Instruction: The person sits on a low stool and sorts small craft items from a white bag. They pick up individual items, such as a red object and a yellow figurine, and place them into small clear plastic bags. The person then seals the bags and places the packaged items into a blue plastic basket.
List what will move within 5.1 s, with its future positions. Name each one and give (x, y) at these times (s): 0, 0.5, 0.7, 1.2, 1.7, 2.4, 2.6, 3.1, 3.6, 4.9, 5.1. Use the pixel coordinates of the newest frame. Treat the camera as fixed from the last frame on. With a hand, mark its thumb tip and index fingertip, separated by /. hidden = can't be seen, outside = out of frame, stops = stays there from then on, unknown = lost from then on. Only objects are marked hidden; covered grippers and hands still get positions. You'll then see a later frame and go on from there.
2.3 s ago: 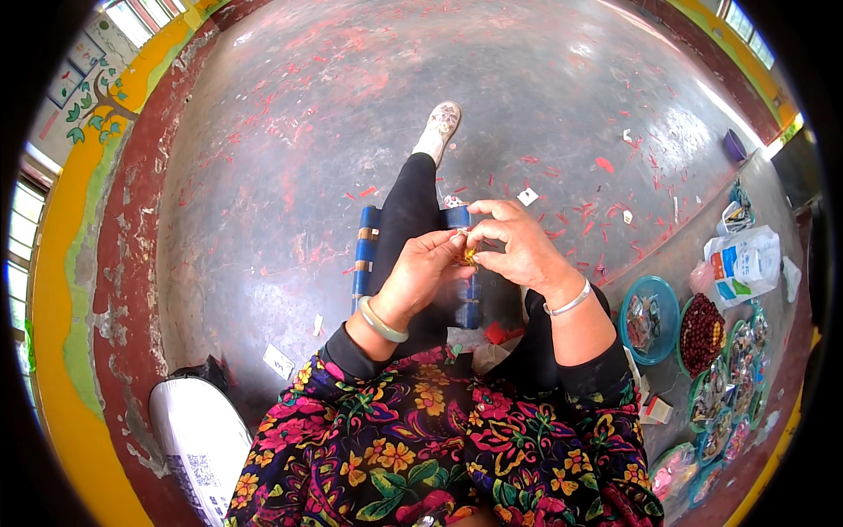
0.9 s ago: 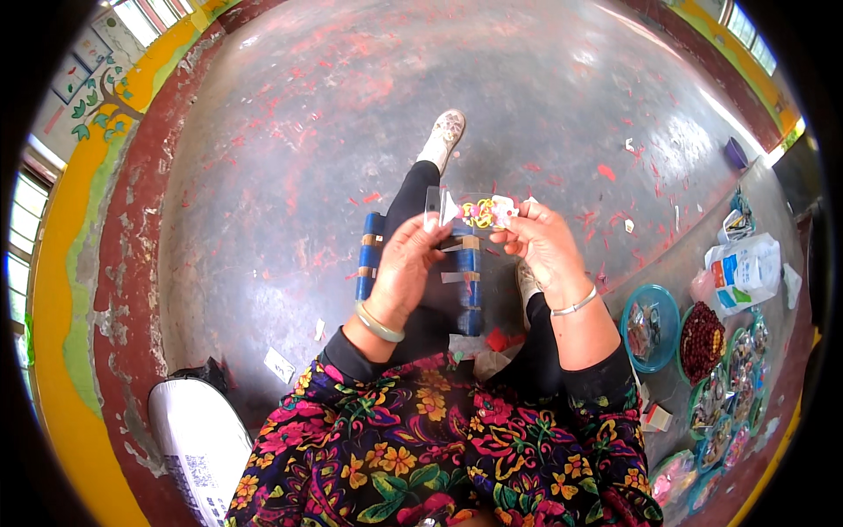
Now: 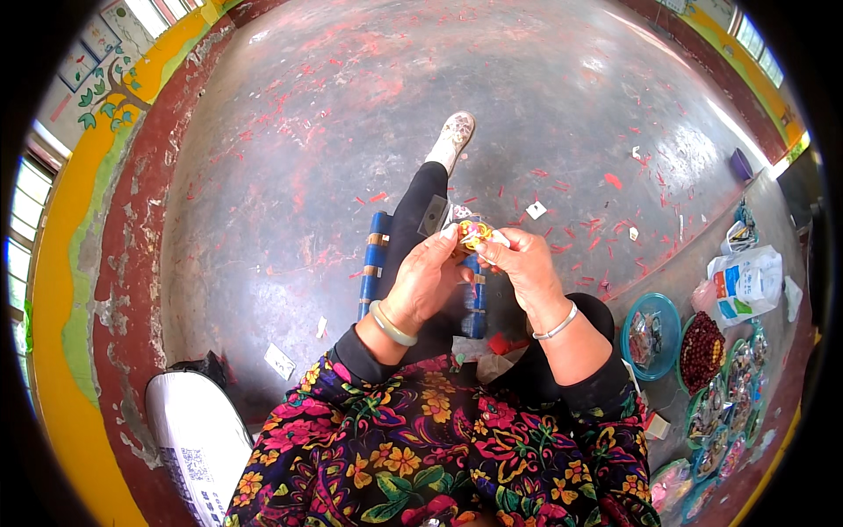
small clear plastic bag: (454, 225) (449, 215) (448, 214) (445, 222) (449, 222) (450, 213) (455, 209) (448, 203) (454, 205) (455, 229) (461, 233)
yellow and pink trinket on white card: (478, 236) (470, 229) (468, 228) (461, 236) (463, 238) (463, 225) (466, 221) (461, 220) (467, 218) (475, 237) (479, 236)
left hand: (451, 229)/(476, 231) (460, 231)/(467, 226) (459, 235)/(467, 228) (451, 236)/(455, 231) (452, 230)/(459, 231) (460, 229)/(467, 219) (464, 230)/(465, 219) (455, 228)/(460, 226) stops
right hand: (482, 244)/(479, 243) (478, 245)/(476, 247) (478, 243)/(476, 247) (473, 249)/(469, 258) (473, 252)/(470, 258) (480, 243)/(478, 253) (484, 238)/(480, 249) (482, 242)/(480, 249) (483, 246)/(483, 251) (494, 236)/(489, 239) (501, 229)/(496, 229)

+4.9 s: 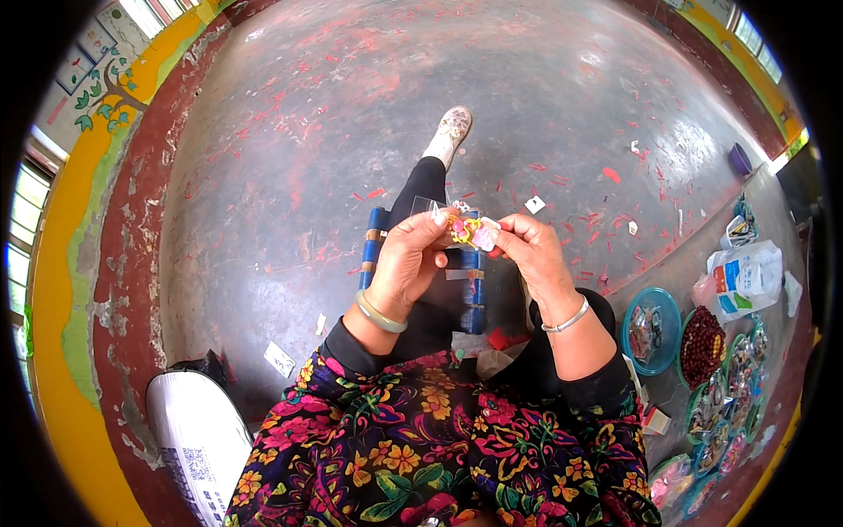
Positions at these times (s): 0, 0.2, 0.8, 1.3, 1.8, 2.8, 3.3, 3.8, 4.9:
small clear plastic bag: (453, 224) (459, 228) (460, 229) (462, 231) (456, 224) (457, 207) (461, 207) (458, 207) (484, 270)
yellow and pink trinket on white card: (473, 232) (477, 231) (476, 233) (475, 235) (472, 228) (470, 217) (471, 215) (468, 215) (483, 269)
left hand: (439, 216)/(453, 211) (441, 218)/(456, 217) (441, 213)/(457, 213) (445, 219)/(466, 218) (474, 236)/(480, 225) (459, 224)/(466, 226) (466, 230)/(470, 224) (461, 229)/(466, 227) (478, 266)/(488, 256)
right hand: (492, 231)/(487, 234) (499, 223)/(494, 224) (497, 229)/(491, 228) (494, 232)/(502, 239) (490, 228)/(501, 239) (486, 236)/(482, 239) (486, 237)/(483, 241) (479, 241)/(478, 247) (496, 252)/(492, 251)

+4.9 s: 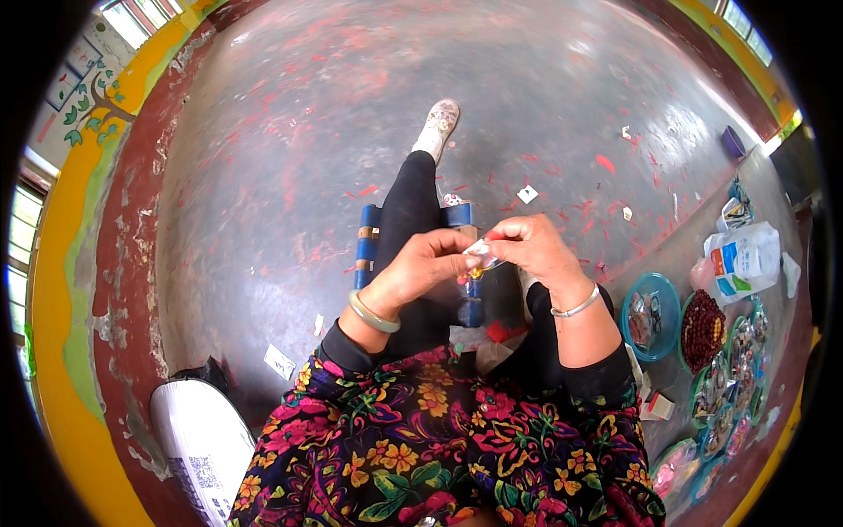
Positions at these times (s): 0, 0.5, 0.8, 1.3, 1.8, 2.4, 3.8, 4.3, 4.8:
small clear plastic bag: (478, 262) (474, 245) (471, 235) (473, 234) (483, 248) (478, 246) (480, 252) (483, 255) (477, 259)
yellow and pink trinket on white card: (477, 262) (474, 245) (471, 232) (474, 232) (483, 244) (477, 242) (480, 252) (483, 254) (479, 267)
red adhesive backing strip: hidden (476, 208) (477, 209) (479, 210) (481, 212) (471, 216) (472, 221) (477, 220) (468, 228)
left hand: (472, 259)/(481, 249) (473, 237)/(480, 232) (482, 259)/(483, 242) (477, 260)/(481, 243) (466, 236)/(472, 229) (459, 228)/(467, 233) (455, 228)/(468, 231) (460, 232)/(473, 231) (466, 238)/(478, 231)
right hand: (489, 244)/(486, 243) (488, 227)/(487, 230) (495, 221)/(493, 223) (502, 219)/(499, 224) (495, 225)/(496, 222) (488, 230)/(488, 234) (494, 222)/(488, 228) (496, 220)/(490, 225) (484, 235)/(482, 228)

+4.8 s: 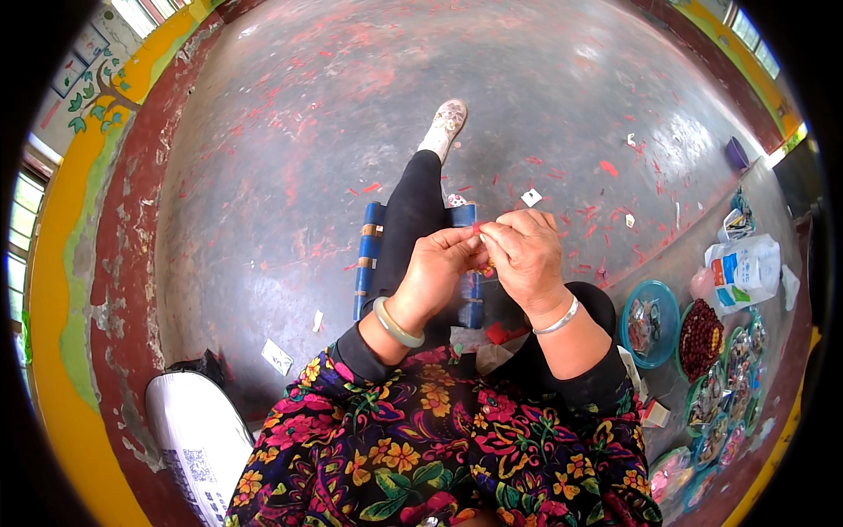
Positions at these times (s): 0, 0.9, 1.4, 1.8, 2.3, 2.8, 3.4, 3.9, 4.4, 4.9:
small clear plastic bag: (483, 261) (479, 271) (476, 276) (476, 283) (475, 280) (475, 272) (475, 269) (475, 266) (464, 251) (454, 249)
yellow and pink trinket on white card: (485, 269) hidden hidden hidden hidden hidden hidden hidden (470, 255) (457, 257)
red adhesive backing strip: (476, 229) hidden hidden hidden hidden hidden hidden (483, 238) (494, 218) (533, 181)
left hand: (473, 239)/(485, 233) (477, 251)/(485, 244) (470, 254)/(479, 248) (469, 257)/(478, 254) (470, 256)/(479, 252) (474, 250)/(482, 239) (479, 253)/(485, 241) (472, 245)/(481, 239) (445, 230)/(462, 234) (436, 234)/(453, 237)
right hand: (492, 237)/(490, 230) (487, 246)/(493, 249) (483, 254)/(488, 254) (482, 257)/(487, 255) (483, 252)/(488, 252) (487, 249)/(491, 243) (490, 245)/(495, 248) (496, 238)/(500, 238) (510, 216)/(512, 215) (543, 177)/(543, 177)

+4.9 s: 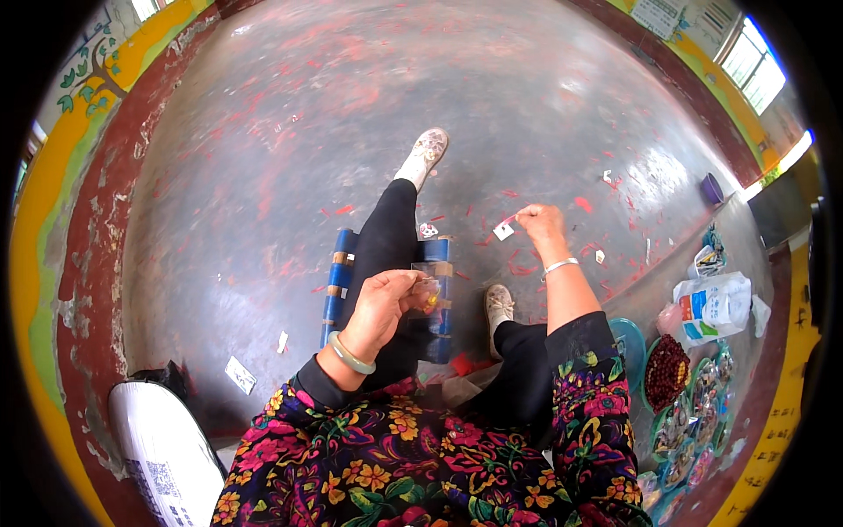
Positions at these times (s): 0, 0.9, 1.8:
left hand: (410, 274)/(426, 278) (422, 282)/(439, 290) (409, 266)/(428, 264)
right hand: (518, 216)/(519, 217) (533, 205)/(536, 213) (447, 270)/(446, 261)

